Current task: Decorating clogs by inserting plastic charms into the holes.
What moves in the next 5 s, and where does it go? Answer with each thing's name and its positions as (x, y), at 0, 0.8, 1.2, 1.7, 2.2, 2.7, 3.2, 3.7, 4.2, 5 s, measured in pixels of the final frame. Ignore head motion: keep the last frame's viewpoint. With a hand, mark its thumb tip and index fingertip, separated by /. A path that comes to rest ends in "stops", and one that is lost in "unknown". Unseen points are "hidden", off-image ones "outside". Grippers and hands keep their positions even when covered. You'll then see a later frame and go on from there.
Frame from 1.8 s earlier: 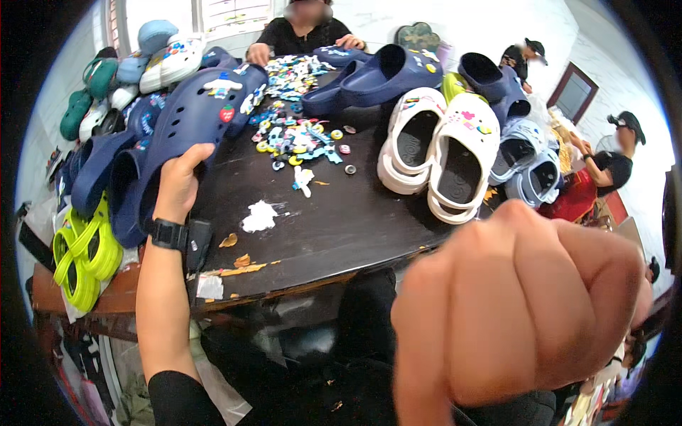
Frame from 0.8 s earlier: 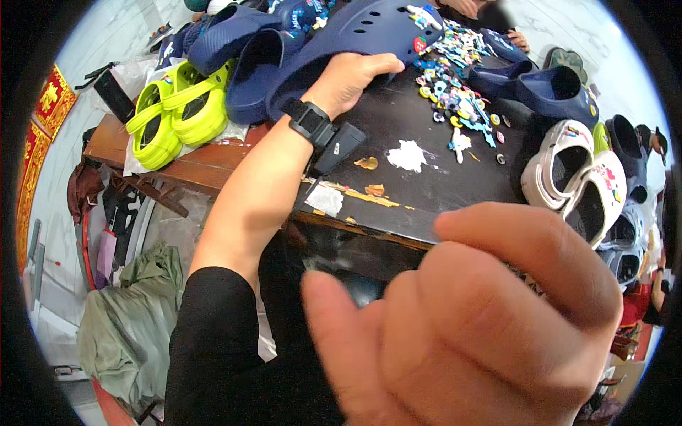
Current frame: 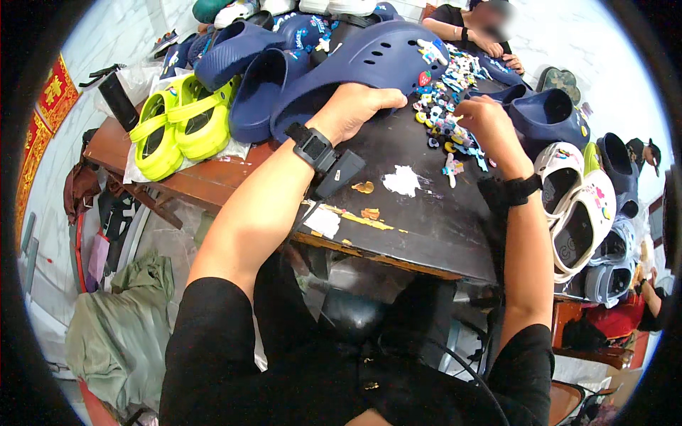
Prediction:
navy clog with strawberry charm: (360, 66) (367, 67) (373, 86) (374, 99) (369, 97) (368, 93) (365, 70) (364, 62) (370, 60) (370, 61)
small white figure charm: hidden hidden (465, 79) (435, 88) (429, 82) (427, 79) (392, 50) (390, 42) stops
left hand: (405, 99)/(403, 86) (408, 107)/(405, 84) (420, 127)/(416, 100) (429, 156)/(429, 120) (427, 151)/(427, 116) (422, 144)/(422, 111) (410, 105)/(403, 80) (410, 99)/(402, 74) (415, 98)/(408, 76) (415, 94)/(410, 65)
right hand: (463, 121)/(460, 116) (457, 124)/(457, 118) (466, 88)/(470, 80) (445, 100)/(447, 91) (450, 102)/(438, 87) (457, 106)/(435, 84) (532, 83)/(526, 72) (501, 118)/(501, 115) (486, 138)/(485, 137) (468, 96)/(470, 91)

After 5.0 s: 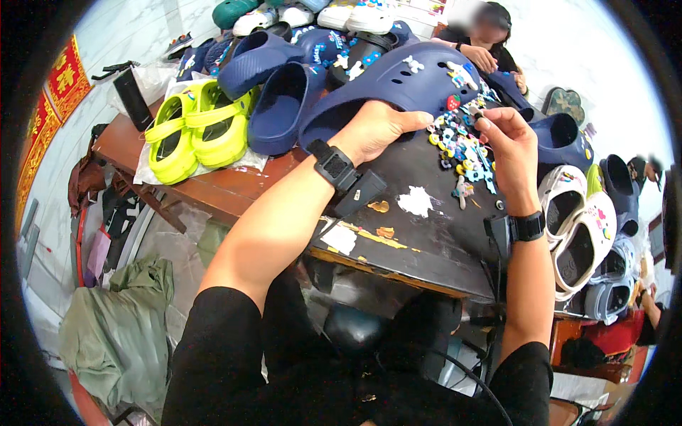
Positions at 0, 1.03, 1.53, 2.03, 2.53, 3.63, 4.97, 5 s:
navy clog with strawberry charm: (392, 83) (385, 86) (389, 87) (389, 86) (392, 89) (395, 98) (422, 81) (422, 79)
small white figure charm: (412, 64) (411, 65) (413, 66) (413, 67) (417, 69) (424, 78) (411, 53) (411, 52)
small blue round charm: hidden hidden hidden hidden hidden (480, 106) (462, 117) (462, 116)
left hand: (433, 118)/(429, 89) (431, 116)/(430, 99) (432, 117)/(431, 99) (433, 119)/(433, 95) (435, 125)/(433, 94) (447, 136)/(443, 110) (430, 90)/(442, 78) (429, 87)/(442, 76)
right hand: (481, 121)/(484, 116) (500, 149)/(504, 146) (502, 151)/(504, 148) (500, 149)/(501, 145) (493, 156)/(492, 156) (488, 116)/(486, 107) (468, 129)/(473, 122) (468, 130)/(472, 121)

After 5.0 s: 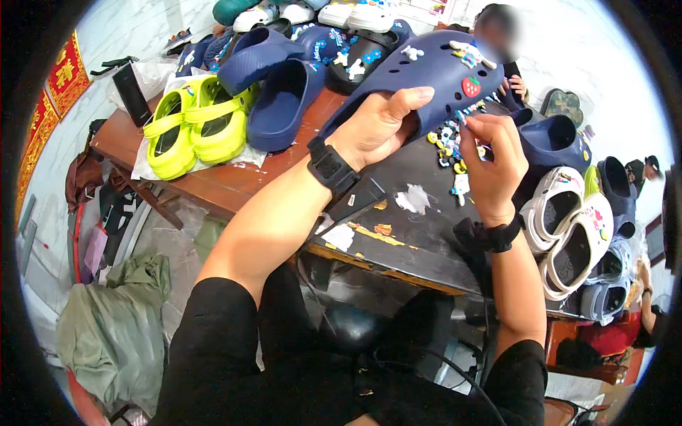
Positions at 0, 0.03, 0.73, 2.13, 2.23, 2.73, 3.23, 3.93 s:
navy clog with strawberry charm: (421, 80) (421, 78) (424, 79) (414, 78) (406, 75) (410, 72) (387, 80) (400, 85)
small white figure charm: (411, 52) (411, 50) (413, 57) (419, 53) (414, 50) (404, 46) (421, 60) (432, 73)
small blue round charm: (460, 116) (461, 115) (454, 108) (457, 115) (452, 111) (441, 104) hidden hidden
left hand: (429, 89)/(441, 78) (428, 86)/(441, 76) (428, 81)/(449, 80) (440, 105)/(451, 92) (439, 103)/(449, 90) (427, 92)/(436, 77) (430, 117)/(428, 97) (438, 122)/(433, 93)
right hand: (466, 128)/(472, 121) (466, 129)/(471, 121) (455, 129)/(461, 119) (462, 128)/(465, 116) (460, 128)/(460, 113) (460, 132)/(448, 109) (498, 139)/(496, 134) (482, 163)/(489, 160)

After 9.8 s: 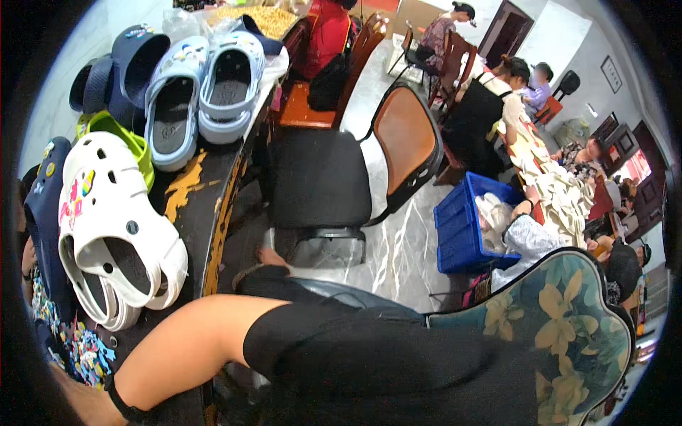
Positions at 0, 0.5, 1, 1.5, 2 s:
left hand: (89, 345)/(77, 326) (143, 270)/(127, 243) (179, 270)/(160, 243) unknown

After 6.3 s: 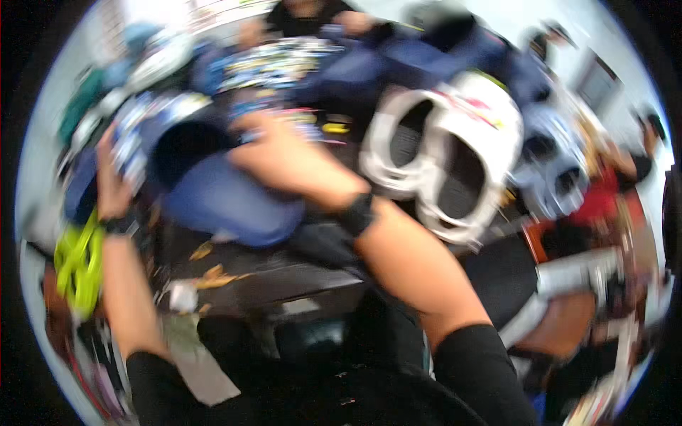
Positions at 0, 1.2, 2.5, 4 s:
navy clog with many cartoon charms: (208, 170) (206, 117) (200, 115) (208, 113)
left hand: (124, 150)/(121, 124) (190, 140)/(178, 94) (184, 138)/(169, 91) (170, 157)/(186, 104)
right hand: (238, 160)/(238, 133) (248, 80)/(248, 84) (288, 104)/(291, 91) (270, 82)/(291, 88)

